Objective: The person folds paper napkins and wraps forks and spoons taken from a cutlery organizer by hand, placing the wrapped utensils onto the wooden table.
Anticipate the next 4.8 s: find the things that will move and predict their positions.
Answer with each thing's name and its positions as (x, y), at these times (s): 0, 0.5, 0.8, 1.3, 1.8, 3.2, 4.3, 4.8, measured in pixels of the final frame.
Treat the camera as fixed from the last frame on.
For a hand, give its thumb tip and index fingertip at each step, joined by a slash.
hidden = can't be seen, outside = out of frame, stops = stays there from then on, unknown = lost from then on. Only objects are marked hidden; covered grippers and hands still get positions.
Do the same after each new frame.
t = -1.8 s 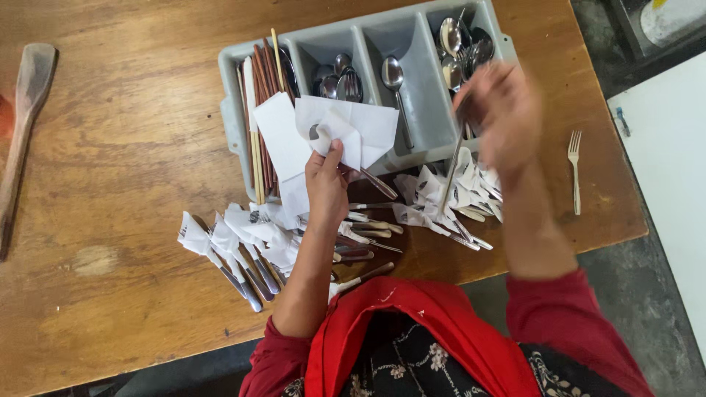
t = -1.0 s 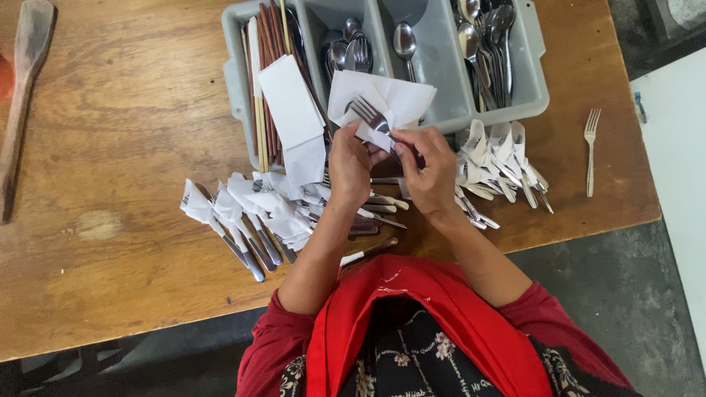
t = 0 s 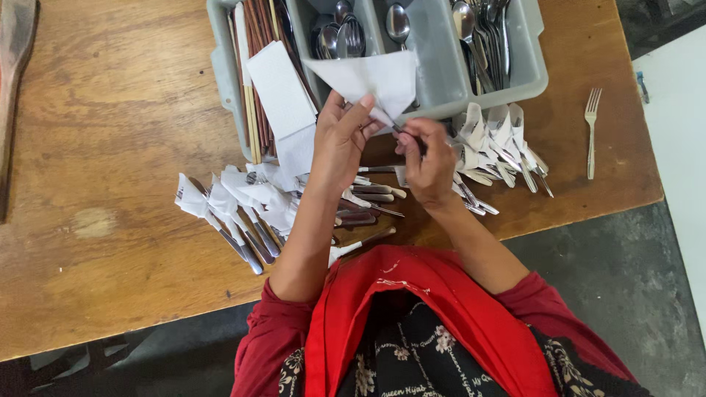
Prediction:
white paper napkin: (370, 83) (334, 104) (356, 99) (350, 78) (362, 78) (475, 102) (500, 115) (500, 115)
metal fork: (399, 129) (380, 138) (382, 138) (385, 138) (396, 160) hidden hidden hidden
white paper napkin: (280, 89) (280, 89) (280, 89) (280, 89) (280, 89) (280, 89) (364, 100) (361, 105)
left hand: (361, 96)/(365, 82) (336, 82)/(348, 68) (379, 122)/(392, 113) (369, 115)/(377, 117) (388, 123)/(394, 129) (383, 137)/(380, 114) (297, 96)/(308, 99) (318, 99)/(294, 73)
right hand: (404, 135)/(408, 119) (388, 148)/(382, 130) (397, 141)/(393, 132) (387, 145)/(393, 137) (396, 152)/(383, 155) (486, 150)/(476, 152) (438, 115)/(409, 85) (413, 109)/(414, 104)

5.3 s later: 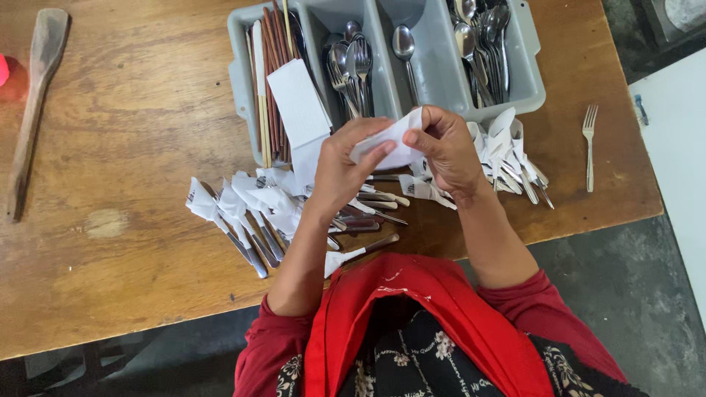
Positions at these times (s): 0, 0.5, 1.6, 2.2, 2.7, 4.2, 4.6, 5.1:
white paper napkin: (392, 141) (413, 146) (406, 117) (403, 173) (406, 141) (355, 123) (261, 104) (254, 107)
left hand: (392, 149)/(390, 121) (424, 175)/(376, 95) (378, 152)/(371, 138) (351, 145)/(366, 132) (340, 127)/(347, 135) (347, 170)/(346, 138) (259, 137)/(246, 118) (246, 137)/(232, 121)
right hand: (409, 133)/(414, 131) (413, 120)/(421, 133) (423, 146)/(423, 124) (452, 135)/(439, 127) (450, 128)/(455, 106) (383, 143)/(381, 119) (362, 73)/(356, 59) (360, 78)/(361, 76)

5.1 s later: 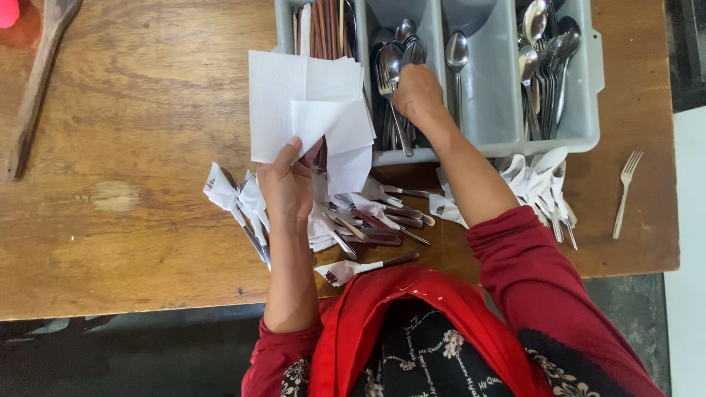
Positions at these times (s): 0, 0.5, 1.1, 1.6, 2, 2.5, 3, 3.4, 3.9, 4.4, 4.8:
white paper napkin: (302, 106) (315, 100) (394, 116) (391, 130) (371, 145) (308, 141) (377, 118) (403, 124) (413, 118) (373, 139) (388, 150)
metal spoon: hidden (427, 50) (394, 129) (385, 129) (349, 149) (333, 168) (341, 114) hidden hidden hidden hidden
metal fork: hidden hidden hidden (417, 78) (417, 78) (416, 78) (370, 147) (382, 133) (396, 139) (418, 183) (408, 182)
left hand: (295, 139)/(280, 118) (306, 136)/(293, 115) (379, 154)/(376, 135) (308, 160)/(358, 149) (352, 174)/(350, 155) (304, 144)/(308, 138) (354, 120)/(362, 113) (381, 122)/(388, 116) (393, 125)/(395, 106) (380, 118)/(386, 109) (401, 166)/(411, 157)
right hand: (406, 90)/(407, 88) (422, 57)/(425, 59) (412, 160)/(416, 131) (403, 163)/(401, 149) (377, 180)/(376, 169) (393, 122)/(406, 93) (399, 173)/(395, 156) (413, 164)/(403, 145) (426, 170)/(423, 159) (410, 185)/(409, 154) (415, 187)/(409, 169)

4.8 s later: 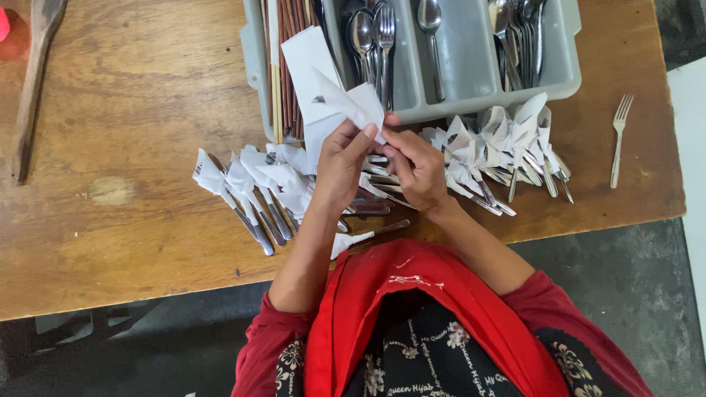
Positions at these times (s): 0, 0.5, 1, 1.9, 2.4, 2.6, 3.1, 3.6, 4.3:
white paper napkin: (351, 107) (325, 95) (315, 106) (161, 177) stops
metal fork: (375, 139) (364, 141) (353, 154) hidden hidden (190, 220) stops
white paper napkin: (309, 61) (309, 61) (309, 61) (304, 65) (318, 75) (320, 77) (367, 90) (380, 103) (364, 111)
white paper napkin: hidden hidden hidden hidden hidden (266, 68) (312, 92) (257, 103) (257, 103)
left hand: (372, 126)/(383, 116) (360, 122)/(372, 122) (345, 129)/(356, 133) (189, 195)/(185, 205) (202, 156)/(192, 152) (305, 106)/(283, 81) (333, 89)/(328, 84) (352, 101)/(354, 79) (351, 85)/(343, 112)
right hand: (391, 148)/(383, 130) (388, 153)/(376, 141) (378, 163)/(357, 153) (329, 115)/(322, 96) (348, 72)/(345, 66) (360, 62)/(357, 59) (409, 72)/(411, 76) (421, 57)/(421, 62) (378, 109)/(390, 63)

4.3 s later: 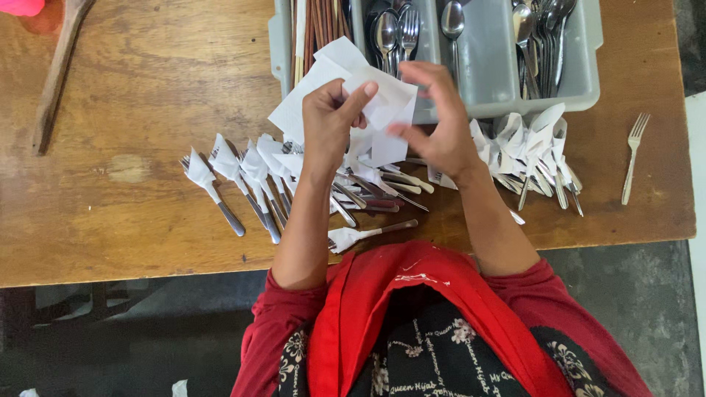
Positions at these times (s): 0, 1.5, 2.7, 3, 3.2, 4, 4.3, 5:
white paper napkin: (384, 110) (394, 43) (404, 72) (416, 77) (402, 73) (405, 118) (399, 119) (386, 51)
left hand: (371, 85)/(361, 111) (391, 70)/(393, 62) (348, 51)/(343, 49) (390, 95)/(386, 83) (376, 88)/(377, 81) (345, 94)/(363, 81) (342, 96)/(364, 82) (368, 96)/(373, 75)
right hand: (396, 109)/(412, 64) (395, 81)/(404, 65) (454, 30)/(461, 26) (470, 24)/(472, 19) (463, 54)/(452, 31) (462, 59)/(445, 38) (433, 72)/(427, 68) (408, 121)/(394, 114)

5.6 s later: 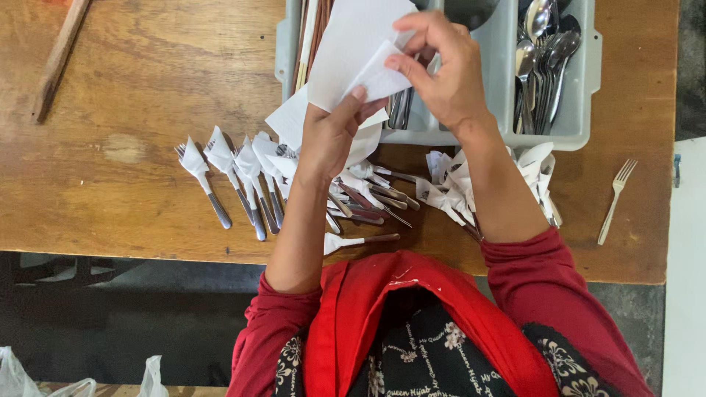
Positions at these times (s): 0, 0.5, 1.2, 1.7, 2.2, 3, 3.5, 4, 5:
white paper napkin: (359, 55) (311, 71) (316, 64) (347, 54) (375, 56) (294, 62) (311, 63) (314, 60) (374, 60)
metal spoon: (391, 48) (391, 48) (390, 42) (422, 24) (371, 62) (425, 23) (412, 37) hidden hidden
metal spoon: hidden hidden hidden hidden hidden (389, 47) (389, 47) (401, 23) (378, 60)
left hand: (359, 88)/(362, 64) (308, 99)/(311, 84) (314, 96)/(316, 79) (345, 91)/(339, 66) (363, 100)/(360, 77) (295, 97)/(287, 78) (308, 100)/(301, 78) (313, 98)/(307, 77) (319, 95)/(354, 66)
right hand: (393, 62)/(401, 38) (393, 80)/(402, 81) (402, 72)/(403, 69) (436, 71)/(429, 70) (396, 109)/(406, 84) (432, 56)/(431, 35) (388, 72)/(395, 67) (394, 55)/(406, 57) (400, 104)/(404, 98)

